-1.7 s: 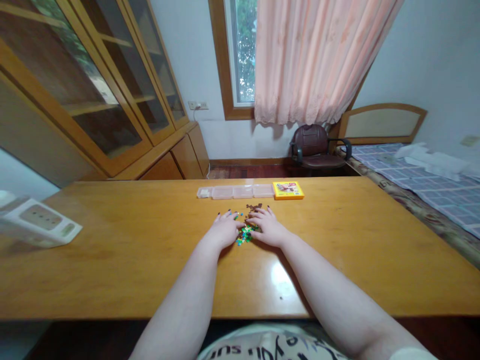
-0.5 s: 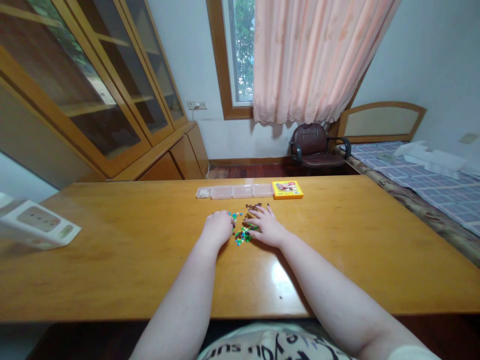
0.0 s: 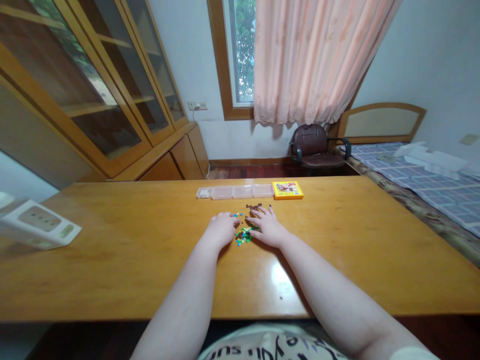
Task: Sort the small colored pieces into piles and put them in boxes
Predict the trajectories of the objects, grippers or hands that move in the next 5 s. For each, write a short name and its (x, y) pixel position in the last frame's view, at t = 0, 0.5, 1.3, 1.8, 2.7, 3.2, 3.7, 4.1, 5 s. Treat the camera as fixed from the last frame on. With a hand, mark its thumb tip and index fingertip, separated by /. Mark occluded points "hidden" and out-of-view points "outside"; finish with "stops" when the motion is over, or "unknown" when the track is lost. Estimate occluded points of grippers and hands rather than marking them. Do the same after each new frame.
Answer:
left hand: (235, 227)/(239, 226) (237, 230)/(241, 234) (242, 228)/(250, 225) (243, 227)/(248, 225) (237, 235)/(239, 234) (236, 235)/(236, 233) (236, 243)/(234, 236) (233, 236)/(231, 239) (231, 233)/(239, 233)
right hand: (248, 233)/(245, 221) (250, 234)/(246, 229) (250, 228)/(247, 224) (258, 220)/(256, 219) (250, 239)/(242, 230) (249, 238)/(243, 230) (248, 239)/(243, 227) (245, 242)/(242, 226) (248, 238)/(244, 233)

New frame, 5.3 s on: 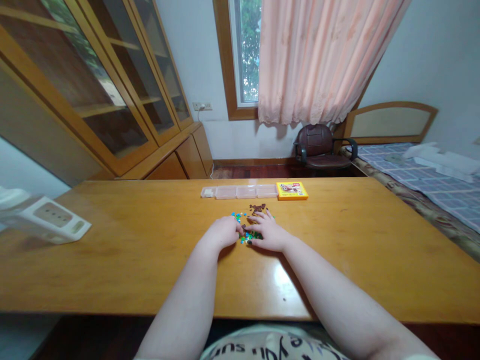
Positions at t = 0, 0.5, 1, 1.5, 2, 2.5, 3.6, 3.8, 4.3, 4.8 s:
pile of small multicolored pieces: (247, 236) (247, 236) (248, 235) (247, 236) (249, 235) (254, 234) (256, 231) (257, 231) (259, 230) (254, 233)
left hand: (235, 235)/(243, 235) (236, 236)/(244, 238) (238, 236)/(246, 235) (237, 233)/(244, 231) (240, 237)/(245, 230) (241, 225)/(247, 218) (245, 223)/(246, 216) (250, 235)/(248, 221) (252, 235)/(252, 220) (252, 225)/(244, 208)
right hand: (249, 243)/(244, 230) (251, 240)/(246, 233) (253, 237)/(246, 231) (252, 236)/(248, 232) (250, 239)/(246, 226) (256, 223)/(254, 215) (262, 214)/(258, 211) (265, 213)/(259, 209) (272, 205)/(265, 205) (261, 223)/(269, 210)

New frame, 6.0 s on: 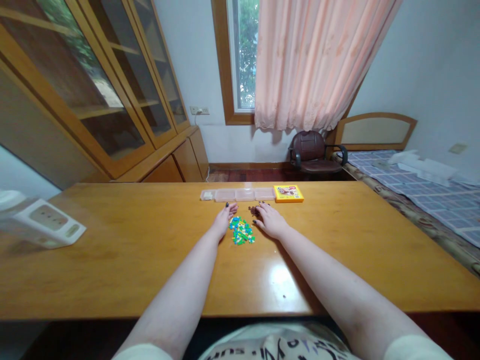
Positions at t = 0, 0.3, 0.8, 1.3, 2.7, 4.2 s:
small brown pieces: (255, 211) (254, 210) (254, 210) (254, 215) (292, 213) (293, 210)
right hand: (254, 221)/(255, 208) (251, 214)/(247, 206) (250, 214)/(242, 208) (249, 221)/(243, 213) (282, 217)/(305, 204) (274, 224)/(294, 214)

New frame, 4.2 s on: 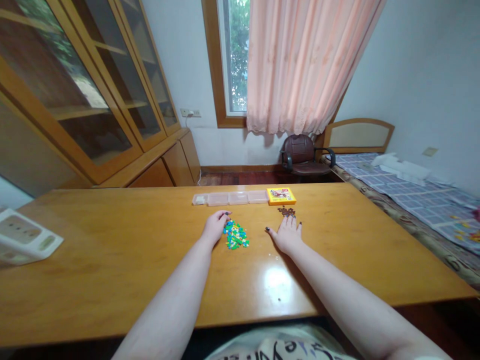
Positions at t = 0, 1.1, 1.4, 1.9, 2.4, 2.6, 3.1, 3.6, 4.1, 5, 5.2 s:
pile of small multicolored pieces: (235, 236) (235, 236) (235, 236) (235, 236) (237, 237) (238, 235) (249, 228) (246, 231) (250, 227) stops
left hand: (226, 216)/(231, 214) (227, 217)/(231, 215) (227, 216)/(230, 214) (227, 217)/(230, 214) (231, 226)/(229, 215) (236, 236)/(231, 219) (253, 223)/(250, 211) (245, 218)/(242, 206) (254, 236)/(250, 213) (241, 226)/(246, 219) (242, 228)/(247, 221)
right hand: (268, 227)/(287, 217) (274, 222)/(288, 212) (268, 222)/(279, 212) (269, 223)/(281, 213) (266, 228)/(277, 213) (247, 259)/(252, 225) (242, 241)/(248, 214) (250, 241)/(250, 212) (258, 231)/(254, 213) (262, 221)/(254, 217) (261, 222)/(254, 218)

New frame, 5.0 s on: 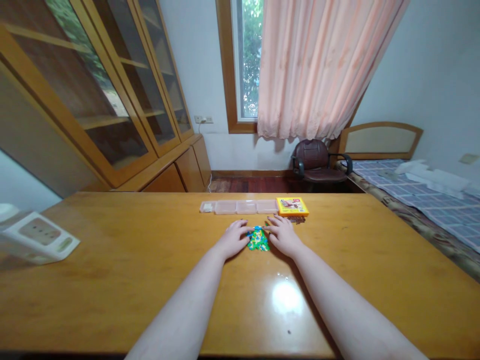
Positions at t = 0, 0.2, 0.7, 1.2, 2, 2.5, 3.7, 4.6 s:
left hand: (248, 238)/(254, 230) (249, 239)/(255, 232) (256, 244)/(261, 230) (254, 241)/(258, 238) (252, 240)/(257, 236) (251, 238)/(254, 232) (259, 237)/(260, 223) (260, 238)/(261, 223)
right hand: (271, 234)/(263, 229) (270, 235)/(263, 229) (268, 235)/(263, 227) (268, 237)/(261, 231) (271, 240)/(261, 235) (267, 238)/(261, 230) (262, 241)/(256, 233) (266, 231)/(263, 229)

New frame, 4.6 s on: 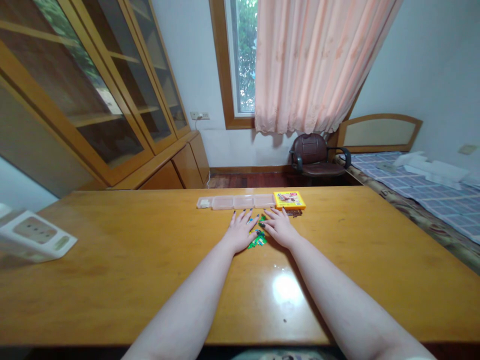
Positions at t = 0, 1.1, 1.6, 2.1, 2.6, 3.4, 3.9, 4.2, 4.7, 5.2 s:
left hand: (258, 232)/(258, 218) (250, 216)/(250, 214) (249, 221)/(249, 219) (255, 239)/(260, 228) (258, 241)/(258, 227) (262, 252)/(263, 234) (257, 243)/(257, 229) (258, 241)/(258, 236) (256, 239)/(259, 231) (251, 236)/(259, 232)
right hand: (263, 225)/(260, 224) (269, 218)/(264, 211) (270, 220)/(263, 217) (267, 234)/(263, 236) (267, 226)/(272, 235) (267, 225)/(272, 235) (264, 230)/(272, 240) (266, 225)/(272, 236) (265, 226)/(271, 236) (264, 229)/(272, 239)

